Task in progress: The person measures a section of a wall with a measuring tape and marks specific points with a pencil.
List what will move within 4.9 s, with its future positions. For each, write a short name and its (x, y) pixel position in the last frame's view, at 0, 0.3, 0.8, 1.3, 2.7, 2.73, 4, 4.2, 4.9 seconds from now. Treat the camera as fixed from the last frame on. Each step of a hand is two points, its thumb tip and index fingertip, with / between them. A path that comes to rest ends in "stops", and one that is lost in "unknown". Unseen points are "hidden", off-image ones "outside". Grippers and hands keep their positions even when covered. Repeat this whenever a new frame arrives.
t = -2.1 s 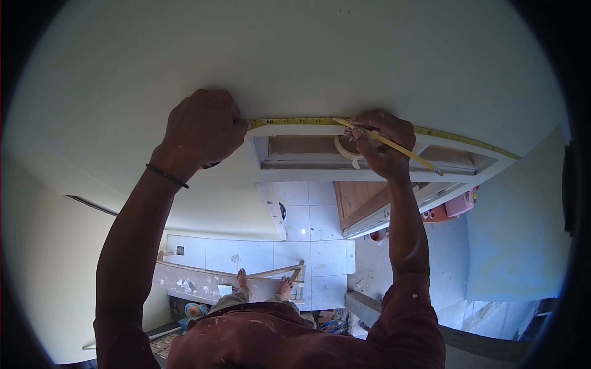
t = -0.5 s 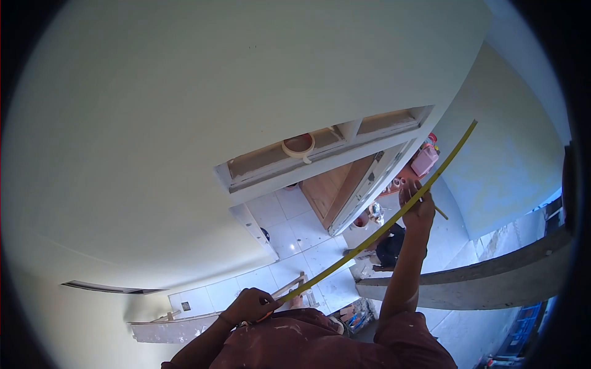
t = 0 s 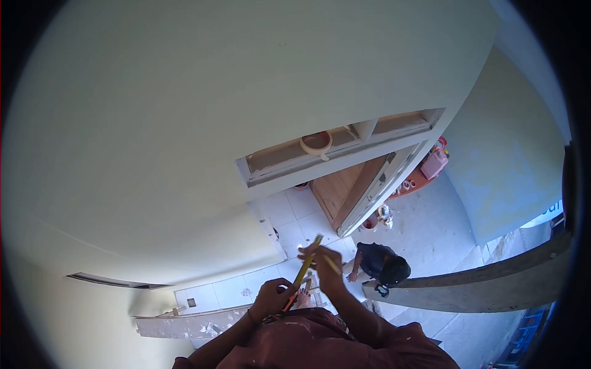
black and orange tape measure: (285, 301) (293, 295) (266, 159) (265, 155) (277, 173) (277, 173) (277, 173) hidden hidden
yellow pencil: (330, 262) (311, 268) (338, 155) (357, 203) (373, 238) (374, 240) (355, 134) (342, 130) (341, 104)
masking tape roll with red core: (316, 142) (316, 142) (318, 141) (345, 174) (345, 205) (349, 208) (331, 58) (319, 56) (321, 31)
left hand: (296, 286)/(292, 290) (301, 298)/(296, 283) (290, 168)/(258, 155) (286, 171)/(268, 146) (298, 140)/(288, 65) (303, 171)/(295, 87) unknown
right hand: (319, 247)/(309, 249) (301, 257)/(298, 256) (338, 152)/(328, 136) (343, 193)/(344, 183) (353, 205)/(325, 183) (354, 206)/(326, 184) (318, 105)/(331, 80) (299, 102)/(322, 76) (303, 70)/(325, 47)

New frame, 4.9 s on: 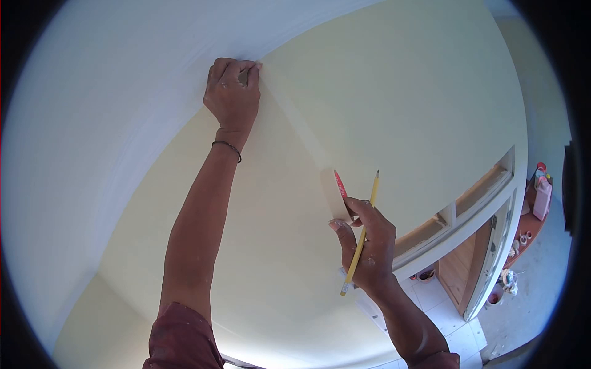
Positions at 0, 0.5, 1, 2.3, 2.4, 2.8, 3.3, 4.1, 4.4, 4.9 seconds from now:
yellow pencil: (363, 233) (364, 231) (364, 227) (365, 227) (365, 226) (366, 221) (362, 216) (379, 234) (389, 252) (401, 273)
masking tape roll with red core: (336, 196) (338, 193) (338, 192) (338, 191) (338, 190) (338, 188) (335, 184) (353, 208) (362, 224) (380, 252)
left hand: (255, 65)/(250, 70) (254, 65)/(249, 67) (255, 65)/(250, 69) (252, 59)/(244, 52) (253, 61)/(245, 56) (267, 102)/(274, 86) (272, 106)/(274, 88) (270, 110)/(284, 87) stops
right hand: (336, 220)/(344, 202) (336, 220)/(346, 200) (337, 218)/(346, 197) (337, 218)/(346, 197) (338, 216)/(346, 196) (338, 210)/(346, 191) (336, 205)/(342, 186) (354, 229)/(361, 215) (368, 244)/(372, 233) (383, 267)/(385, 261)

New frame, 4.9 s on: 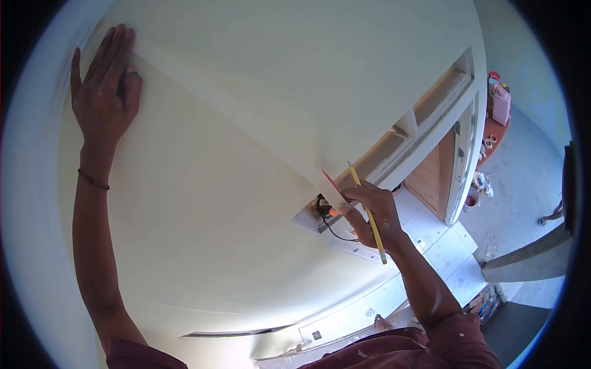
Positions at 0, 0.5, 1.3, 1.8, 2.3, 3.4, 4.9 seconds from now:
yellow pencil: (369, 213) (376, 218) (354, 203) (351, 204) (351, 203) (351, 200) (365, 209)
masking tape roll with red core: (331, 192) (342, 200) (349, 192) (347, 190) (347, 189) (345, 190) (349, 195)
left hand: (120, 65)/(135, 29) (120, 64)/(135, 31) (122, 60)/(131, 33) (127, 58)/(135, 31) (127, 58)/(135, 30) (176, 83)/(175, 34) (333, 202)/(347, 173)
right hand: (342, 211)/(342, 202) (354, 210)/(356, 209) (341, 188)/(348, 199) (338, 189)/(347, 201) (338, 188)/(346, 200) (338, 187)/(346, 194) (348, 201)/(353, 196)

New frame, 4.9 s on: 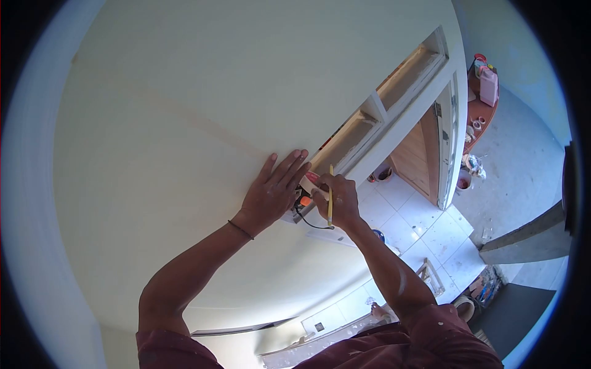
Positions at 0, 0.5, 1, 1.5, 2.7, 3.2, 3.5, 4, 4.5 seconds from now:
yellow pencil: (331, 196) (334, 196) (333, 197) (334, 194) (304, 188) (302, 185) (302, 185) (334, 215) (314, 200)
masking tape roll with red core: (313, 184) (311, 189) (315, 199) (317, 197) (305, 191) (318, 206) (330, 205) (362, 262) (317, 322)
left hand: (297, 192)/(307, 163) (299, 190)/(287, 187) (302, 191)/(299, 179) (301, 188)/(303, 182) (299, 190)/(300, 187) (298, 188)/(303, 183) (311, 183)/(316, 180) (351, 240)/(357, 239) (304, 308)/(310, 309)
right hand: (313, 190)/(318, 184) (313, 192)/(316, 188) (311, 193)/(311, 190) (313, 189)/(315, 187) (304, 190)/(291, 186) (305, 189)/(293, 186) (306, 188)/(291, 187) (319, 199)/(311, 193) (297, 185)/(298, 176)

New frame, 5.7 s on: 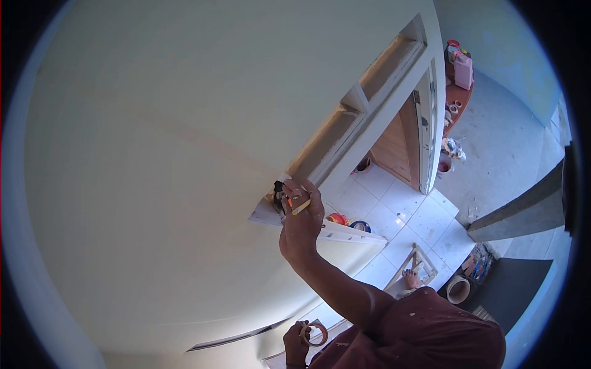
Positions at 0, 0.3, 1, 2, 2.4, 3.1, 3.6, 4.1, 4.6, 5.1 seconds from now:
yellow pencil: (300, 207) (299, 203) (296, 183) (300, 193) (302, 195) (308, 185) (306, 184) (304, 183) (315, 187) (400, 279)
masking tape roll with red core: (315, 334) (315, 334) (320, 337) (321, 337) (323, 337) (320, 338) (320, 336) (318, 340) (315, 343) outside
left hand: (297, 323)/(305, 323) (297, 324)/(305, 324) (302, 326)/(311, 326) (305, 329)/(311, 327) (315, 333)/(312, 329) (307, 331)/(310, 329) (315, 333)/(309, 328) (312, 336)/(305, 333) (308, 339)/(303, 336) outside
right hand: (296, 187)/(297, 179) (293, 184)/(295, 176) (288, 182)/(291, 168) (275, 179)/(284, 175) (273, 182)/(284, 174) (279, 172)/(287, 167) (292, 174)/(291, 169) (286, 172)/(299, 162) (299, 179)/(314, 165) (390, 280)/(388, 273)

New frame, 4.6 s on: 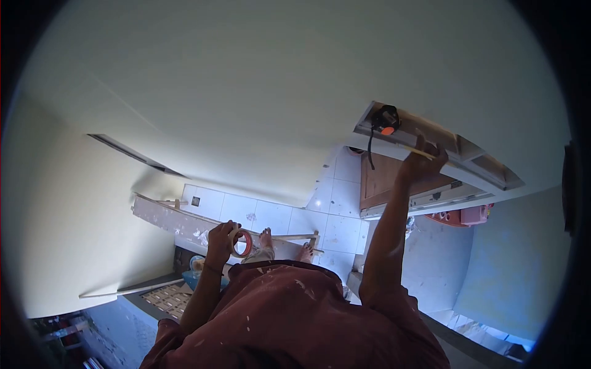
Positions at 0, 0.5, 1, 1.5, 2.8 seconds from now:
yellow pencil: (417, 151) (347, 259) (345, 253) (269, 277) (252, 274)
masking tape roll with red core: (240, 243) (187, 259) (177, 246) hidden hidden
left hand: (237, 233)/(236, 225) (173, 256)/(171, 251) (163, 241)/(149, 237) (167, 212)/(171, 201) (164, 232)/(166, 232)
right hand: (420, 134)/(435, 144) (341, 251)/(343, 244) (339, 242)/(343, 238) (269, 271)/(272, 275) (242, 274)/(246, 276)

